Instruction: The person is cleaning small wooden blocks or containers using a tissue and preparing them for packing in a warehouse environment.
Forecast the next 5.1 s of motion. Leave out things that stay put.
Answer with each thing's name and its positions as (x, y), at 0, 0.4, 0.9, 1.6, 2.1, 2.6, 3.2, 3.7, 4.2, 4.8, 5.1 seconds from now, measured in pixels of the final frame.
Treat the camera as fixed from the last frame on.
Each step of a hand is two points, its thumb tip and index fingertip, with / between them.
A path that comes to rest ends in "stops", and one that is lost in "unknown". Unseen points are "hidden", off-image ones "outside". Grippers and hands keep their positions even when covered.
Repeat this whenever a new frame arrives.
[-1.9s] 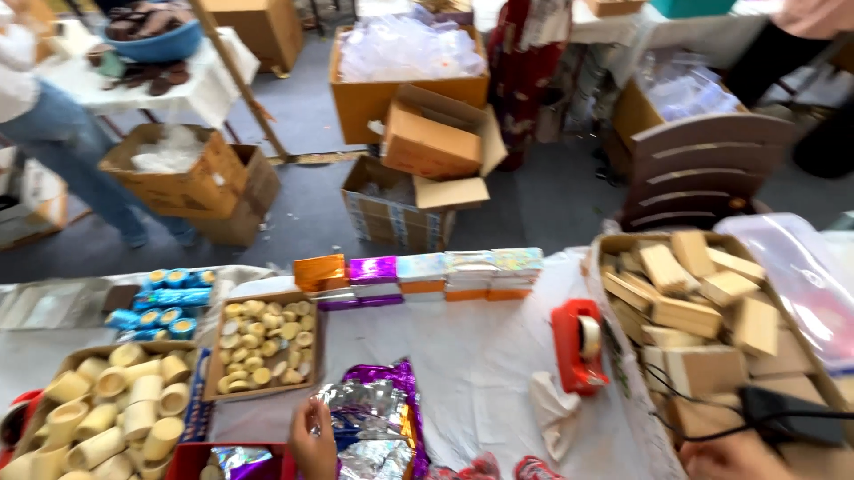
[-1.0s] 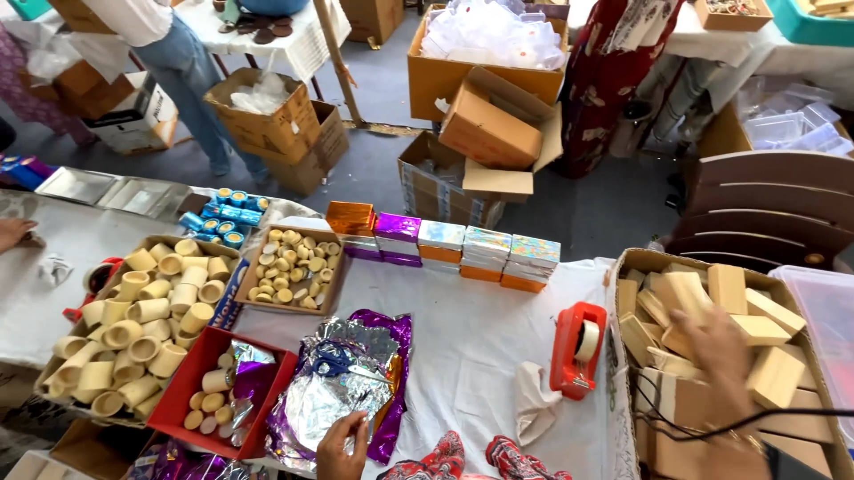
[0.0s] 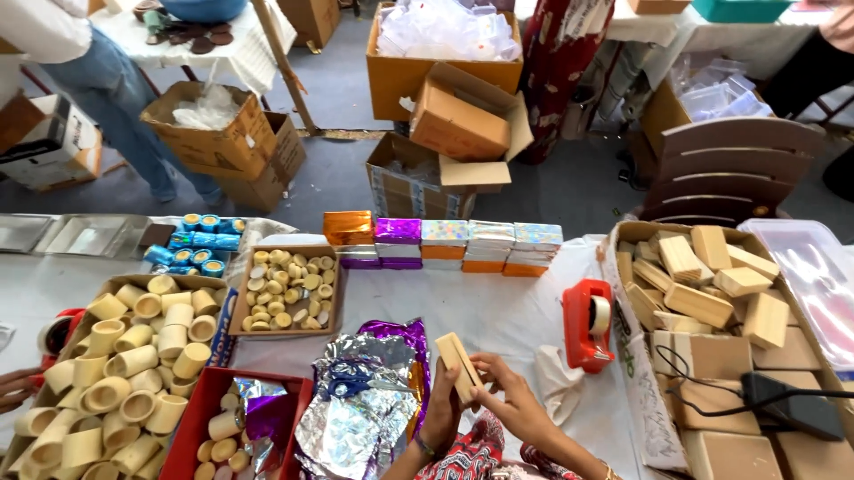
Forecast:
small wooden box with swivel lid: (458, 367) (440, 357) (428, 344) (406, 361) (408, 355) (434, 340) (438, 358) (452, 348) (421, 339) (434, 360) (450, 387)
white tissue: (558, 383) (558, 383) (558, 383) (558, 383) (558, 383) (558, 383) (513, 357) (468, 330) (437, 355) (442, 380) (449, 377)
left hand: (452, 366)/(463, 356) (426, 354)/(453, 353) (394, 348)/(430, 332) (368, 351)/(401, 330) (378, 339)/(406, 323) (394, 336)/(408, 335) (421, 343)/(443, 350) (466, 355)/(471, 343) (404, 327)/(428, 327) (419, 348)/(452, 341) (427, 354)/(457, 346)
right hand: (473, 391)/(474, 358) (451, 370)/(462, 329) (422, 367)/(447, 316) (434, 391)/(417, 385) (440, 406)/(413, 383) (489, 350)/(485, 332) (544, 374)/(549, 347) (475, 334)/(470, 327) (435, 375)/(425, 362) (438, 364)/(434, 337) (442, 344)/(435, 316)

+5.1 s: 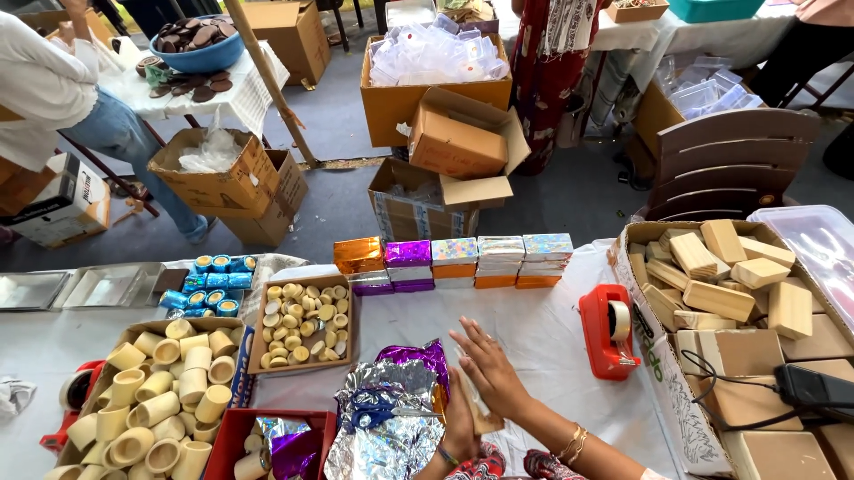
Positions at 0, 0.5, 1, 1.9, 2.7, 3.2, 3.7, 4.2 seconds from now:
small wooden box with swivel lid: (476, 404) (459, 365) (485, 372) (540, 415) (508, 374) (532, 364) (527, 374) (519, 367)
white tissue: (475, 393) (473, 408) (514, 433) (572, 398) (564, 407) (567, 365) (556, 365) (545, 381)
left hand: (450, 372)/(478, 360) (443, 358)/(475, 350) (463, 366)/(497, 359) (503, 386)/(520, 368) (507, 370)/(500, 362) (527, 363)/(526, 350) (524, 371)/(525, 359) (509, 364)/(519, 361)
right hand: (464, 360)/(453, 332) (467, 399)/(453, 365) (498, 407)/(481, 372) (541, 388)/(533, 347) (542, 398)/(531, 360) (552, 364)/(539, 334) (543, 353)/(537, 316) (530, 373)/(513, 352)

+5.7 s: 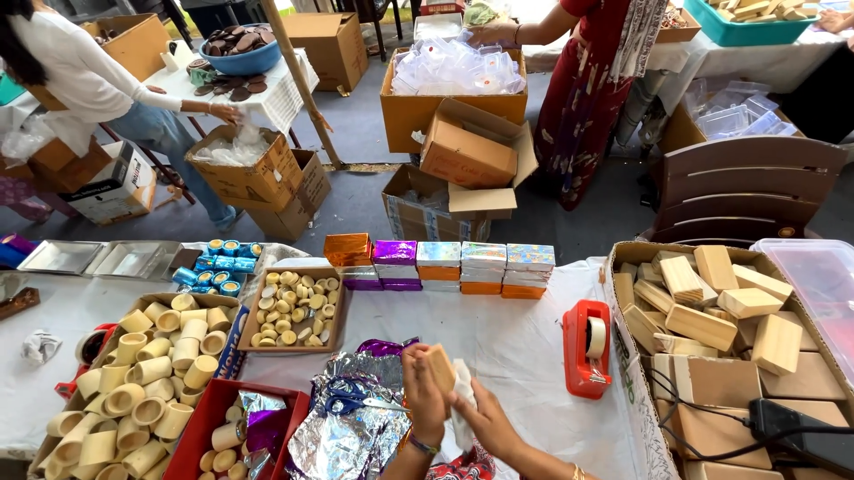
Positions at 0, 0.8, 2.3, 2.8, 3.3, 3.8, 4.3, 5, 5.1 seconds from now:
small wooden box with swivel lid: (440, 369) (461, 364) (460, 360) (470, 364) (454, 364) (475, 391) (469, 360) (480, 373) (466, 356)
white tissue: (462, 396) (475, 379) (480, 386) (485, 386) (477, 398) (501, 366) (481, 369) (495, 358) (478, 367)
left hand: (420, 356)/(434, 354) (450, 362)/(459, 360) (453, 362)/(462, 356) (462, 363)/(469, 352) (440, 359)/(451, 349) (466, 385)/(452, 359) (463, 371)/(455, 343) (480, 374)/(473, 346) (466, 370)/(459, 341)
right hand: (452, 395)/(452, 377) (464, 369)/(459, 362) (470, 376)/(465, 365) (475, 376)/(469, 367) (464, 391)/(459, 381) (482, 364)/(485, 359) (482, 376)/(491, 347) (502, 354)/(505, 336) (483, 377)/(493, 346)

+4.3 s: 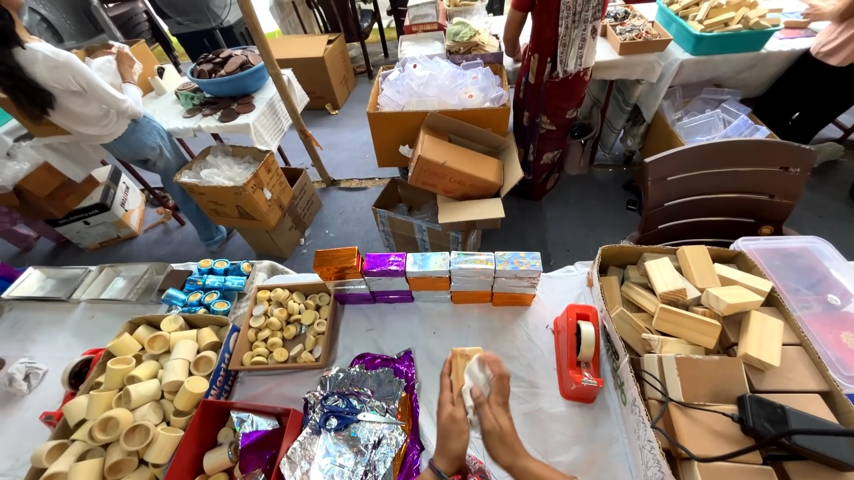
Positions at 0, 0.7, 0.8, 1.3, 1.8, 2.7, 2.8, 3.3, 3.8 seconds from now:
white tissue: (475, 379) (488, 367) (472, 377) (469, 388) (472, 393) (468, 399) (469, 390) (469, 388) (468, 396)
left hand: (457, 382)/(448, 354) (473, 383)/(466, 356) (460, 380)/(452, 352) (448, 376)/(433, 352) (445, 372)/(435, 353) (435, 365)/(430, 345) (439, 370)/(435, 348) stops
right hand: (476, 386)/(484, 356) (495, 363)/(498, 345) (477, 387)/(487, 355) (473, 385)/(464, 362) (481, 377)/(464, 381) (467, 391)/(457, 381) (471, 384)/(460, 377) (465, 389)/(457, 380) (468, 392)/(457, 389)

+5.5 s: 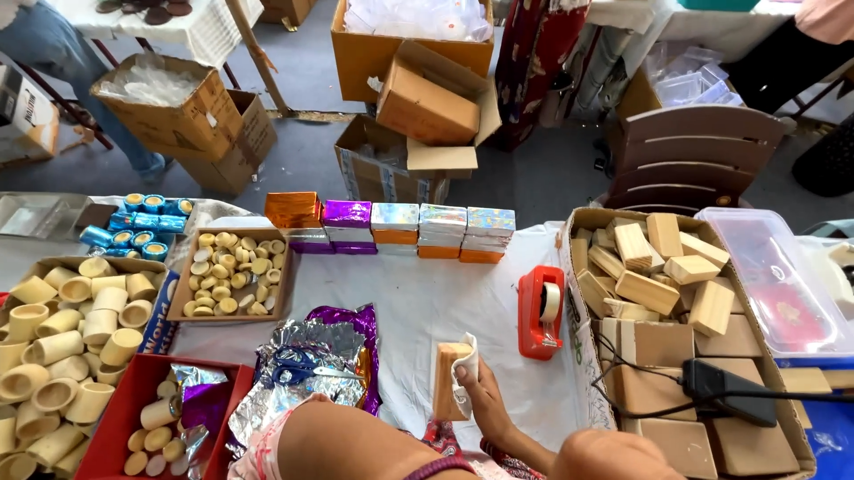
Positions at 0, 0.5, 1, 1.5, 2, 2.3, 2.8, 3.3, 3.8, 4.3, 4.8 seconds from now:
small wooden box with swivel lid: (451, 380) (446, 380) (446, 376) (448, 380) (448, 351) (437, 331) (448, 351) (450, 368) (456, 386) (451, 375) (453, 376)
white tissue: (466, 365) (461, 369) (461, 366) (462, 368) (462, 344) (450, 354) (458, 350) (460, 345) (465, 349) (463, 340) (464, 347)
right hand: (461, 368)/(451, 354) (456, 366)/(446, 354) (457, 367)/(446, 351) (458, 364)/(446, 351) (456, 342)/(450, 328) (443, 356)/(437, 332) (453, 347)/(443, 341) (453, 351)/(446, 338) (456, 352)/(450, 346) (455, 346)/(449, 342) (459, 353)/(452, 351)

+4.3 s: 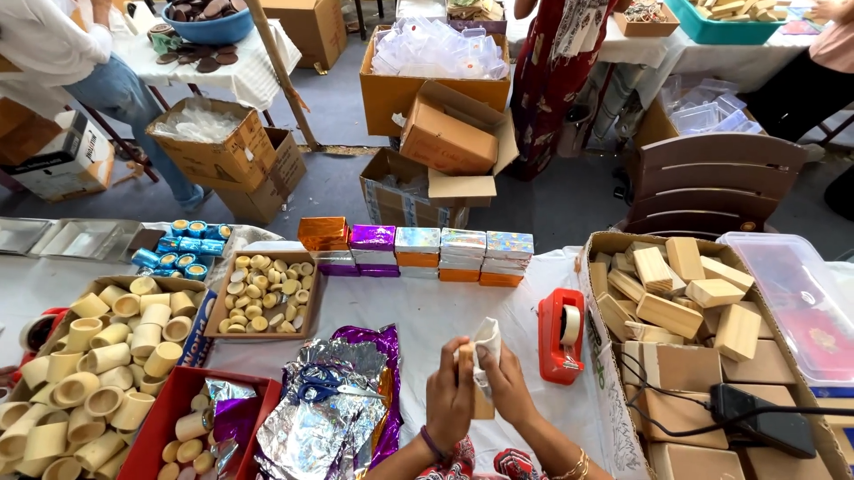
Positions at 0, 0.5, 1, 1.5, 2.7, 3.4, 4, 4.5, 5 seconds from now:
small wooden box with swivel lid: (475, 381) (477, 385) (479, 390) (483, 399) (457, 406) (427, 374) (458, 402) (463, 385) (424, 361)
white tissue: (486, 349) (487, 358) (490, 357) (494, 364) (481, 366) (449, 383) (471, 396) (477, 385) (446, 386)
left hand: (465, 358)/(464, 339) (467, 358)/(468, 344) (473, 364)/(475, 350) (473, 371)/(474, 357) (447, 395)/(438, 362) (420, 378)/(412, 349) outside/(387, 458) (453, 464)/(436, 397) (429, 367)/(414, 346)
right hand: (479, 354)/(472, 352) (482, 363)/(475, 363) (488, 355)/(477, 361) (489, 367)/(479, 363) (468, 366)/(494, 341) (448, 374)/(443, 367) (472, 378)/(462, 384) (485, 358)/(475, 356) (447, 378)/(443, 381)

